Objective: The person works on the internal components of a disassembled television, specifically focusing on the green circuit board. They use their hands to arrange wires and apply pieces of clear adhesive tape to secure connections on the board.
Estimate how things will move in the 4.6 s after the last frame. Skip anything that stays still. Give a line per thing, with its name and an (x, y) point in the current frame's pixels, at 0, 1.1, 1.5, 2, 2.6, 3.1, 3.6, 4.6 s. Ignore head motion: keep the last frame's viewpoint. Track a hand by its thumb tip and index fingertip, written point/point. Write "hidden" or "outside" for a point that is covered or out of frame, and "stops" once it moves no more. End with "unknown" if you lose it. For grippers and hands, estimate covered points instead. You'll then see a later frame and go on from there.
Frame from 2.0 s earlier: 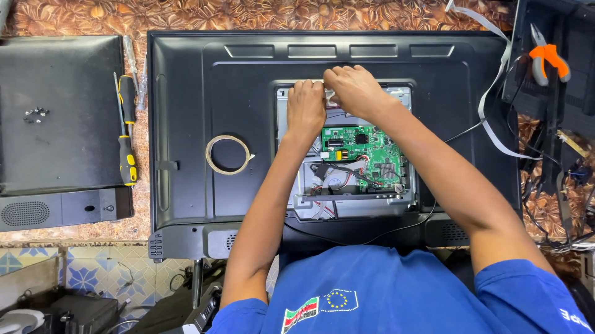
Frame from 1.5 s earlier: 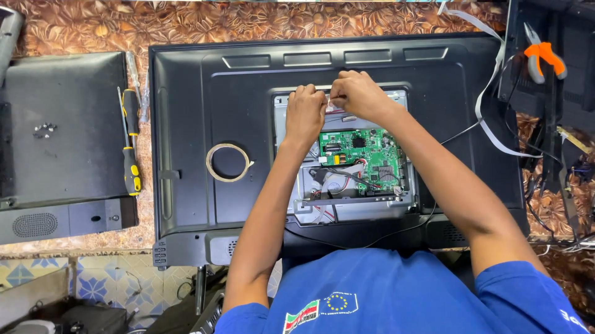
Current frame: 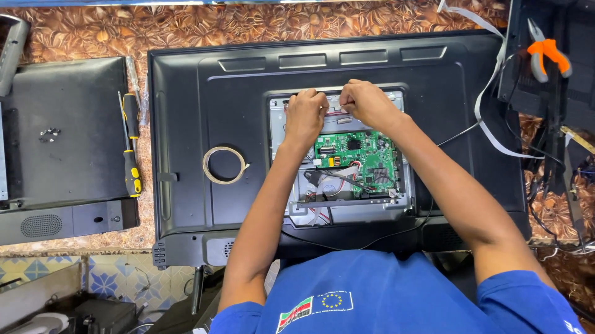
roll of clear tape: (224, 165) (224, 165) (224, 165) (224, 165) (223, 165) (324, 173) (323, 195) (317, 197)
left hand: (325, 108)/(325, 109) (300, 123)/(326, 106) (298, 128)/(326, 112) (305, 130)/(325, 112) (243, 189)/(235, 175) (338, 207)/(342, 195) (348, 206)/(354, 201) (350, 215)/(355, 209)
right hand: (347, 109)/(345, 105) (413, 180)/(404, 165) (441, 202)/(430, 182) (448, 208)/(437, 187) (401, 222)/(392, 210) (349, 198)/(349, 180) (363, 198)/(358, 196) (388, 181)/(385, 181)

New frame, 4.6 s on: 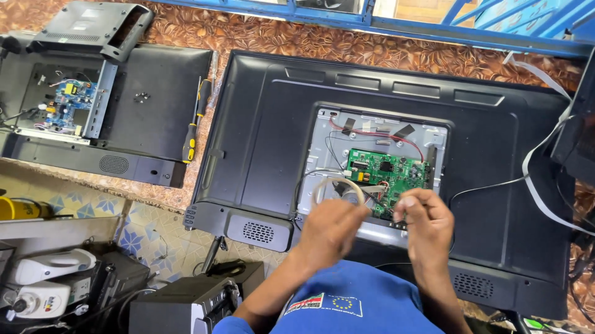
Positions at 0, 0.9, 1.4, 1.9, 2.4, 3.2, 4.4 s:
roll of clear tape: (337, 197) (252, 148) stops
piece of clear tape: (395, 212) (412, 201) (399, 204) (397, 154) (373, 130) (365, 133) (366, 136)
left hand: (362, 216)/(369, 213) (297, 140)/(297, 131) (345, 137)/(345, 137) (358, 139)/(364, 140) (354, 139)/(363, 143) (347, 133)/(358, 139) (347, 136)/(359, 141)
right hand: (407, 199)/(405, 199) (413, 198)/(412, 188) (400, 202)/(395, 192) (399, 156)/(396, 149) (382, 131)/(378, 126) (371, 136)/(369, 133) (370, 139)/(378, 125)

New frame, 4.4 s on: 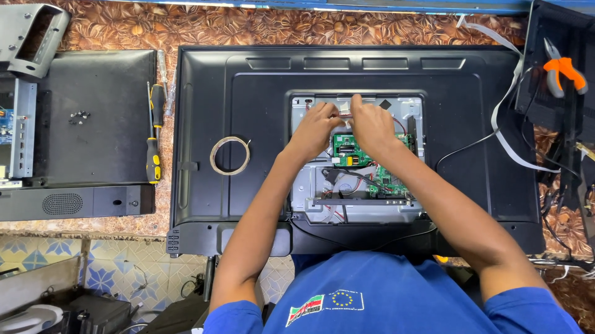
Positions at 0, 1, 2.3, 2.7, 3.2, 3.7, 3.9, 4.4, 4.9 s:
right hand: (352, 124)/(358, 108) (370, 139)/(351, 129) (351, 120)/(359, 121) (354, 113)/(363, 118) (352, 110)/(358, 114) (349, 121)/(355, 123) (353, 113)/(358, 113) (346, 121)/(350, 118) (344, 121)/(351, 118)

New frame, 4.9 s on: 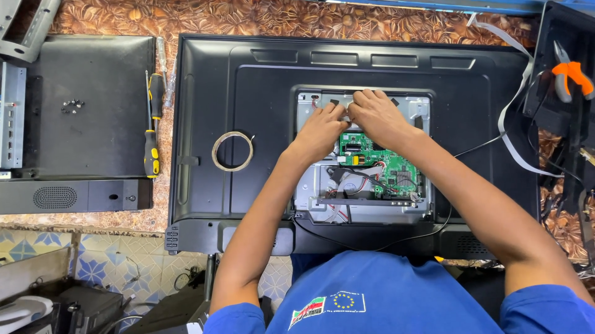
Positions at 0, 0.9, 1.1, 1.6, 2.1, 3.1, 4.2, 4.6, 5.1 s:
left hand: (331, 133)/(342, 131) (327, 136)/(342, 132) (326, 135)/(342, 131) (327, 134)/(344, 131) (327, 135)/(342, 132) (352, 125)/(352, 124) (354, 125)/(346, 124) (348, 111)/(339, 112) (350, 111)/(348, 110)
right hand: (351, 120)/(358, 117) (363, 126)/(359, 129) (371, 130)/(360, 129) (374, 141)/(358, 131) (379, 140)/(358, 133) (445, 180)/(435, 167) (447, 192)/(439, 183) (458, 201)/(448, 193) (448, 195)/(438, 189)

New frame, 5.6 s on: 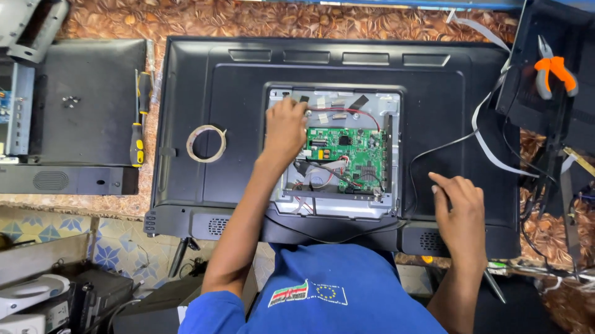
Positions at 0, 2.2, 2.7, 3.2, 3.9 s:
left hand: (303, 121)/(306, 108) (279, 154)/(295, 150) (279, 154)/(295, 150) (280, 153)/(295, 150) (198, 147)/(160, 142)

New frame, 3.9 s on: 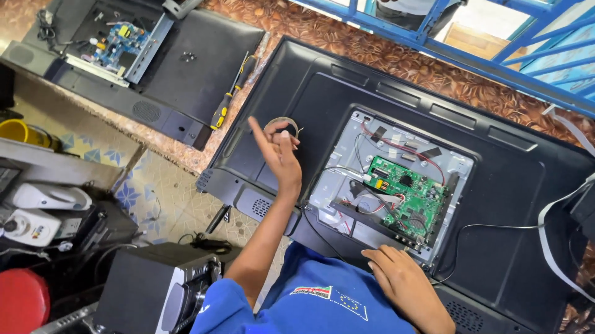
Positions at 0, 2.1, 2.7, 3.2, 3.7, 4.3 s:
left hand: (284, 133)/(254, 117) (351, 167)/(365, 164) (353, 170)/(366, 166) (353, 175)/(365, 172) (359, 181)/(374, 178) (359, 174)/(371, 158)

